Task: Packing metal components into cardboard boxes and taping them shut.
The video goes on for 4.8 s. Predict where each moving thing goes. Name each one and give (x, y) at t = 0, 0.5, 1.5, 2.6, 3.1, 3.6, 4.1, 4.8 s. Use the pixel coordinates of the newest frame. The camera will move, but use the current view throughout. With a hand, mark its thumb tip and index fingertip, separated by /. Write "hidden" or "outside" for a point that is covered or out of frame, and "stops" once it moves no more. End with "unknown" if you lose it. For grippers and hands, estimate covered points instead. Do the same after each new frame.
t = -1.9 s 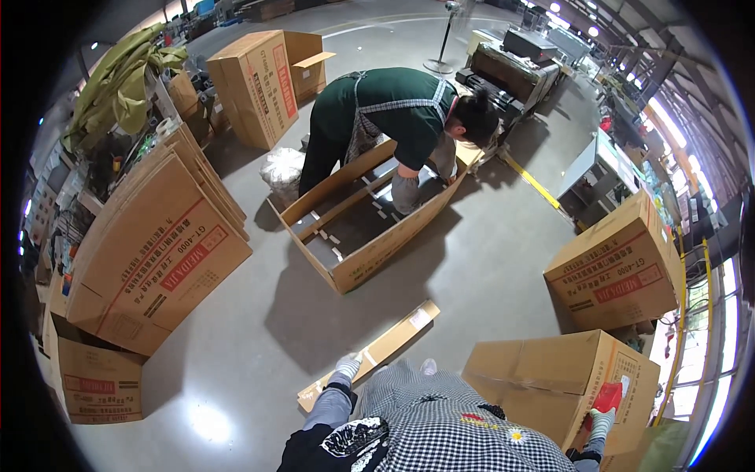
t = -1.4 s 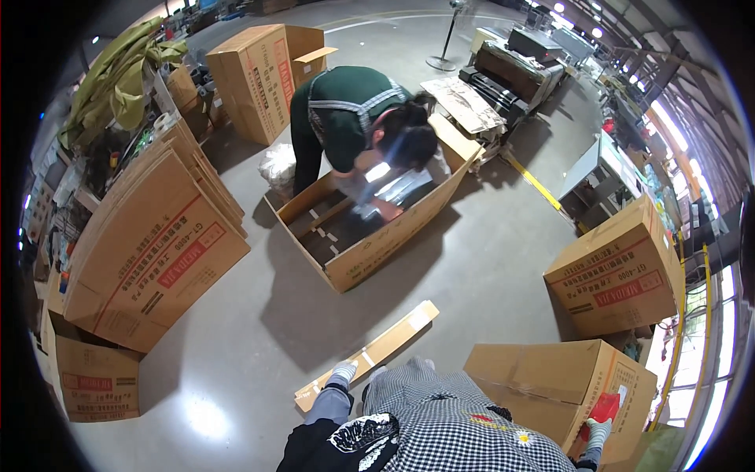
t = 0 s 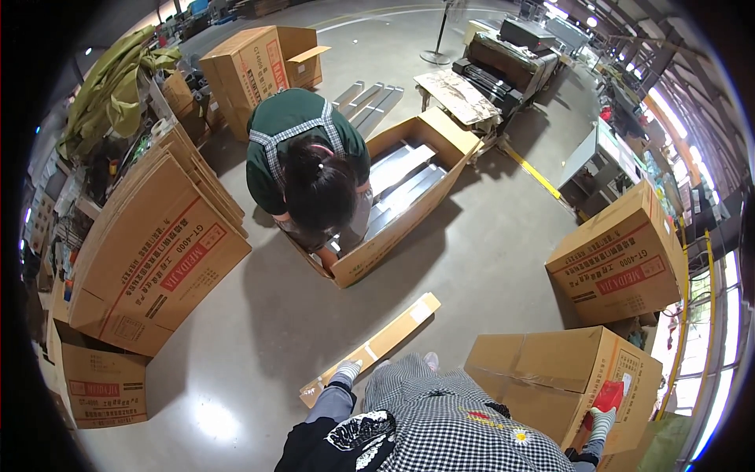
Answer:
left hand: (361, 361)/(357, 363) (356, 356)/(353, 361) (361, 364)/(358, 370) (360, 366)/(356, 369) (359, 374)/(355, 377) (350, 384)/(352, 376) (354, 407)/(350, 407) (356, 402)/(351, 402)

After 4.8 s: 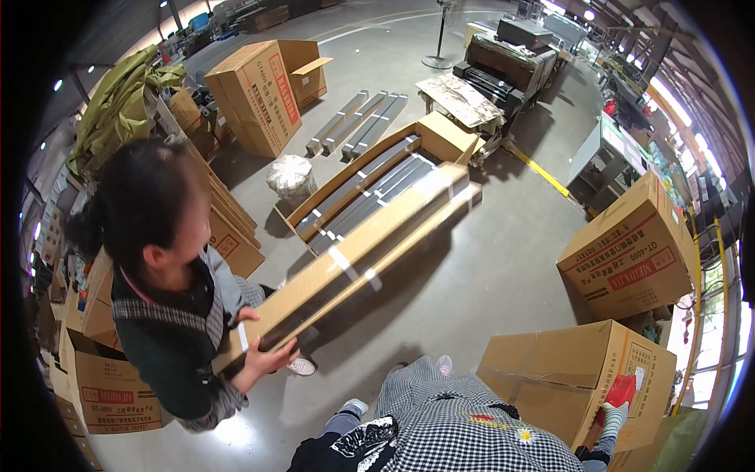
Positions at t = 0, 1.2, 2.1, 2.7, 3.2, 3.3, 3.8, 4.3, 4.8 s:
left hand: (367, 406)/(362, 406) (370, 391)/(361, 392) stops

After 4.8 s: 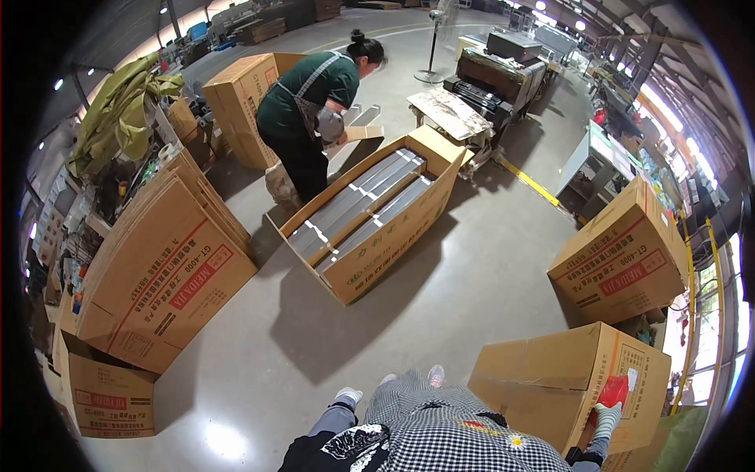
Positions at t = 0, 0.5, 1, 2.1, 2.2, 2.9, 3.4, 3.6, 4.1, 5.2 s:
red tape dispenser: (614, 391) (614, 391) (614, 394) (616, 392) (615, 393) (626, 401) (626, 401) (622, 404) (609, 404) (611, 394)

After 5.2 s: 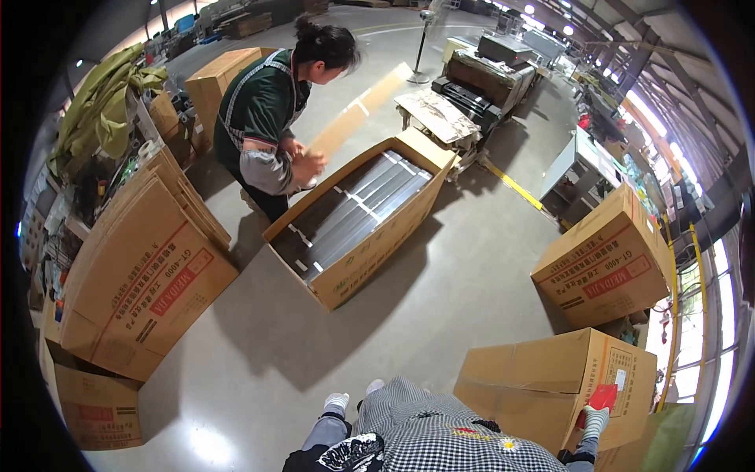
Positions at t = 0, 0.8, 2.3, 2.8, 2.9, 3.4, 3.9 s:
red tape dispenser: (602, 398) (604, 400) (607, 404) (600, 400) (592, 396) outside outside
left hand: (349, 393)/(342, 398) (348, 394)/(342, 399) (343, 404)/(339, 409) (344, 392)/(343, 400) (357, 378)/(354, 379) (544, 439)/(556, 433) outside
right hand: (587, 411)/(607, 411) (589, 410)/(606, 410) (594, 414)/(606, 409) (589, 413)/(597, 410) (577, 413)/(596, 415) outside outside

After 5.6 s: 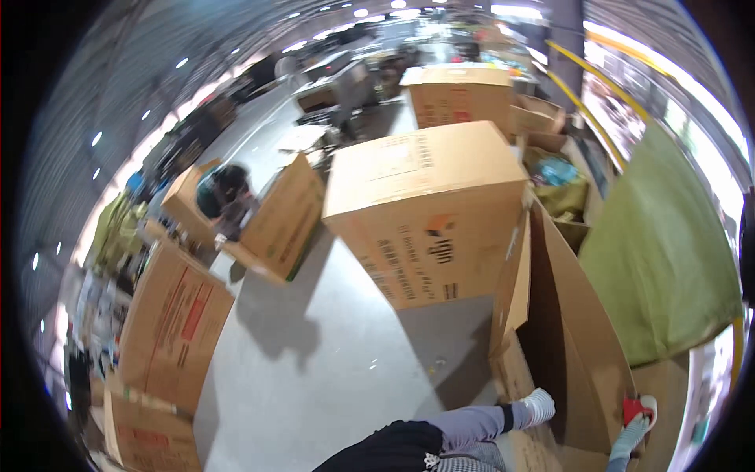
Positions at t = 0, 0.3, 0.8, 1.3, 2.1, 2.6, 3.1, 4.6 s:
red tape dispenser: (638, 412) (608, 387) (568, 358) (462, 391) (372, 321) (381, 372) (340, 398) (354, 427)
large brown Igin cardboard box: (557, 348) (487, 351) (359, 394) (348, 396) (358, 409) (363, 405) stops
left hand: (531, 416)/(532, 415) (424, 436)/(426, 434) (234, 372)/(213, 362) (242, 390)/(238, 378) (280, 444)/(271, 431) (317, 395)/(310, 378) (329, 392)/(333, 386) (345, 419)/(332, 397)
right hand: (629, 415)/(639, 407) (601, 390)/(610, 382) (576, 367)/(584, 364) (465, 412)/(474, 394) (381, 338)/(378, 322) (391, 375)/(390, 372) (336, 415)/(345, 400) (350, 432)/(362, 429)

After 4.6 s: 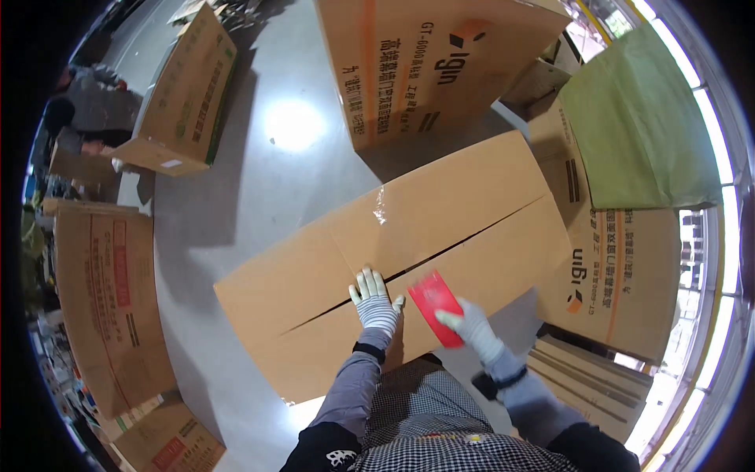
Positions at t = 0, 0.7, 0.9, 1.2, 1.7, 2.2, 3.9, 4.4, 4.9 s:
red tape dispenser: (436, 306) (456, 311) (438, 339) (392, 361) (311, 352) (334, 307) (557, 184) (563, 181) hidden
large brown Igin cardboard box: (395, 271) (392, 237) (392, 240) (397, 248) (397, 248) (397, 248) (408, 268) (404, 254) (491, 154)
left hand: (402, 299)/(375, 274) (417, 276)/(384, 250) (406, 296)/(382, 266) (348, 345)/(365, 338) (280, 359)/(296, 342) (262, 329)/(264, 328) (446, 230)/(416, 214) (259, 348)/(272, 357) (328, 262)/(311, 259)
right hand: (439, 315)/(443, 306) (446, 299)/(447, 295) (442, 324)/(443, 320) (406, 373)/(407, 358) (327, 370)/(330, 337) (334, 313)/(348, 288) (545, 178)/(551, 178) (557, 194)/(557, 192) unknown

